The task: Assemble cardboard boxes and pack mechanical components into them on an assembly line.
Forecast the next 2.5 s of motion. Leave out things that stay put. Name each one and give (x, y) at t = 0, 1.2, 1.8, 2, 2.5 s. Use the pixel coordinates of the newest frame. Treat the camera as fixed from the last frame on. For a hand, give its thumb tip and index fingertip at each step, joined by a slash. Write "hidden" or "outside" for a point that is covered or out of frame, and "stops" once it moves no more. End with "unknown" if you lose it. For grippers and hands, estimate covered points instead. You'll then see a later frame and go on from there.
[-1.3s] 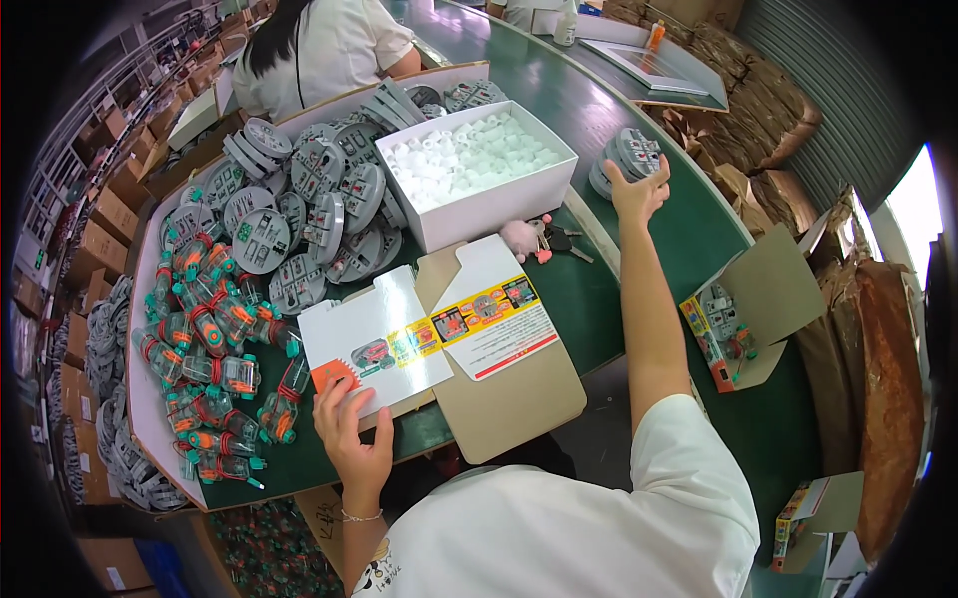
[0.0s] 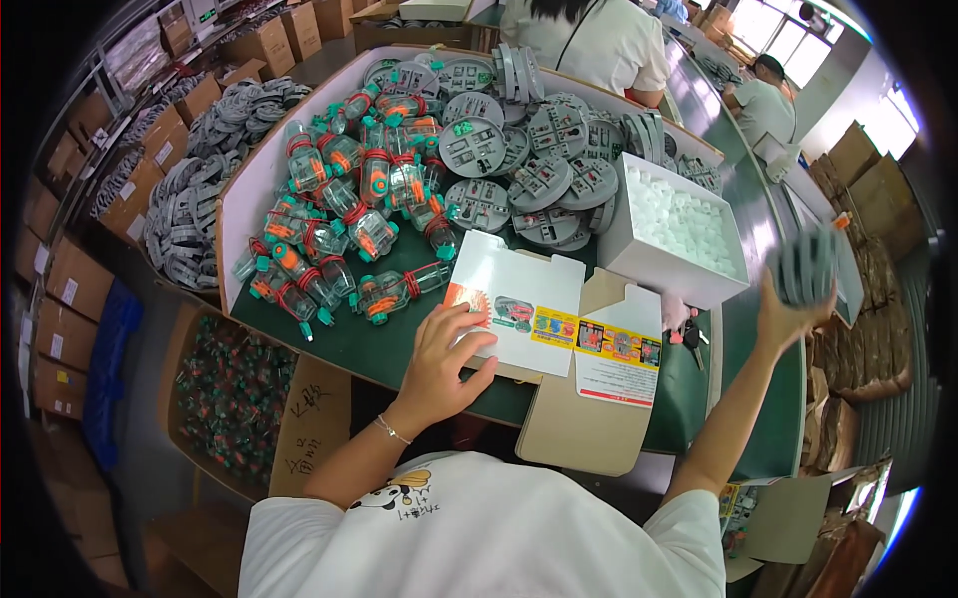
stack of grey plastic discs: (805, 266) (490, 169) stops
printed white cardboard box: (542, 320) (539, 314) (576, 289) (590, 216) (566, 300)
left hand: (490, 361)/(490, 342) (486, 334)/(452, 277) (476, 388)/(498, 273) (492, 328)/(485, 228) (478, 315)/(470, 252)
right hand: (762, 265)/(828, 272) (566, 319)/(588, 293) (667, 307)/(680, 296) (685, 349)/(690, 359) (616, 354)/(662, 301)

